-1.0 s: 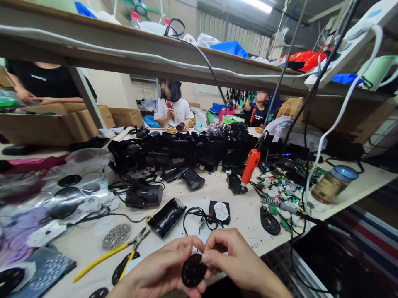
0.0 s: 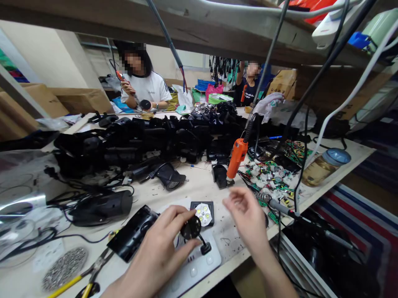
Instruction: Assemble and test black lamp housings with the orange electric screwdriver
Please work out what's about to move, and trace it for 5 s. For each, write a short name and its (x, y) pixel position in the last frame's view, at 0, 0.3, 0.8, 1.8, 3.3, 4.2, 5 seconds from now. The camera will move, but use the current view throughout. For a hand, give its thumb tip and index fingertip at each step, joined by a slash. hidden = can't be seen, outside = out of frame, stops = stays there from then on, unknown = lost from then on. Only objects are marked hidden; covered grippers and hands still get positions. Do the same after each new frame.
orange electric screwdriver: (237, 158) (236, 160) (302, 201) hidden (217, 177) (209, 178) (221, 174)
black perforated disc: (191, 227) (187, 206) (202, 213) hidden (201, 214) stops
left hand: (196, 238)/(197, 213) (192, 206)/(190, 199) (200, 207)/(208, 216) (205, 204)/(204, 207) (209, 227)/(208, 209) (205, 226)/(207, 206) (206, 225)/(206, 202)
right hand: (225, 197)/(229, 191) (224, 163)/(233, 156) (263, 190)/(262, 183) unknown

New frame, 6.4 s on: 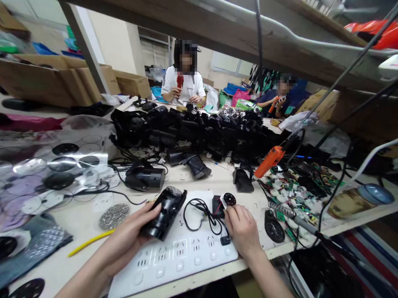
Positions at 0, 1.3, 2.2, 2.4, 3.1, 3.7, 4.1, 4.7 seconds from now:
LED and motor module with power cord: (228, 205) (223, 223) (176, 233) (173, 236) (171, 240) (171, 241) (172, 240) (157, 254)
black lamp housing half: (165, 213) (150, 219) (143, 278) (144, 278) (148, 276) (154, 271) (156, 266) (146, 268)
left hand: (165, 206)/(164, 201) (150, 208)/(158, 202) (156, 229)/(177, 229) (157, 229)/(176, 229) (158, 230)/(176, 233) (160, 224)/(179, 232) (160, 222)/(178, 232) (159, 235)/(163, 234)
right hand: (227, 211)/(226, 213) (232, 226)/(234, 227) (187, 231)/(191, 228) (185, 233)/(188, 232) (183, 236)/(184, 236) (183, 238)/(183, 244) (185, 237)/(182, 240) (177, 252)/(162, 261)

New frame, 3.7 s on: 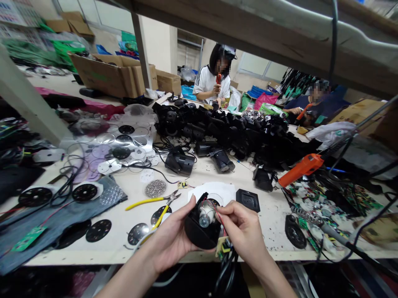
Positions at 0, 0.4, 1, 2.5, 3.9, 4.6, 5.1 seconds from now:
LED and motor module with power cord: (206, 214) (206, 213) (196, 220) (204, 234) (198, 226) (187, 224) (187, 224)
black lamp housing half: (201, 227) (200, 225) (193, 225) (200, 237) (195, 225) (188, 223) (188, 223)
clear honeycomb lens: hidden hidden (206, 198) (212, 203) (223, 195) (197, 188) (131, 196)
left hand: (198, 198)/(212, 208) (197, 197)/(211, 208) (198, 205)/(198, 207) (207, 218)/(206, 210) (202, 211)/(203, 215) (184, 190)/(189, 191) (124, 187)/(146, 191)
right hand: (218, 212)/(217, 217) (219, 212)/(216, 215) (215, 221)/(203, 224) (224, 203)/(219, 210) (231, 193)/(231, 198) (205, 183)/(210, 189) (132, 188)/(139, 189)

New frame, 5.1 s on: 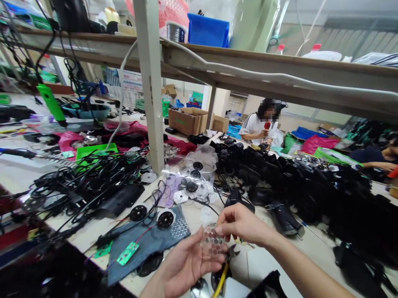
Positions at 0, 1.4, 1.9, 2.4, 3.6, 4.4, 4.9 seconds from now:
clear honeycomb lens: (213, 242) (214, 229) (228, 254) (221, 246) (232, 252) (227, 260) (216, 238)
small white wiping cloth: (208, 216) (222, 246) (235, 240) (231, 266) (254, 252) (236, 249) (217, 215)
left hand: (207, 229)/(222, 238) (212, 226)/(219, 228) (220, 231)/(226, 234) (216, 229)/(222, 239) (239, 273)/(222, 224) (231, 269)/(231, 224) (217, 248)/(203, 209)
right hand: (217, 233)/(220, 235) (231, 233)/(225, 237) (239, 242)/(231, 246) (237, 250)/(229, 260) (248, 242)/(243, 233) (248, 259)/(239, 268) (224, 215)/(219, 217)

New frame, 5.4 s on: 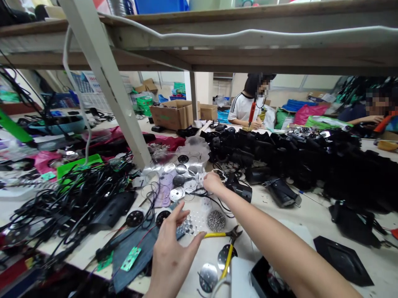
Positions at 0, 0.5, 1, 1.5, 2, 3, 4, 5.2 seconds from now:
LED and motor module with power cord: (275, 281) (275, 281) (275, 281) (275, 281) (275, 281) (275, 281) (278, 270) (296, 270)
black lamp housing half: (271, 280) (271, 280) (271, 280) (271, 280) (271, 280) (271, 280) (280, 273) (295, 261)
clear honeycomb lens: (193, 226) (214, 229) outside outside outside outside (295, 251) hidden
left hand: (199, 228)/(181, 203) (218, 236)/(201, 208) (278, 295)/(294, 292) outside outside outside/(300, 293) outside/(264, 245) (287, 285)/(283, 249)

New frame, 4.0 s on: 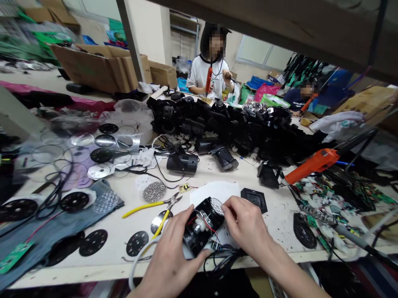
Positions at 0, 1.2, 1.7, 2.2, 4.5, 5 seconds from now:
LED and motor module with power cord: (201, 223) (213, 221) hidden hidden hidden hidden
black lamp housing half: (203, 225) (214, 214) hidden hidden hidden hidden
left hand: (203, 244)/(192, 207) (205, 233)/(208, 207) unknown
right hand: (227, 206)/(226, 215) (215, 177)/(209, 200) unknown

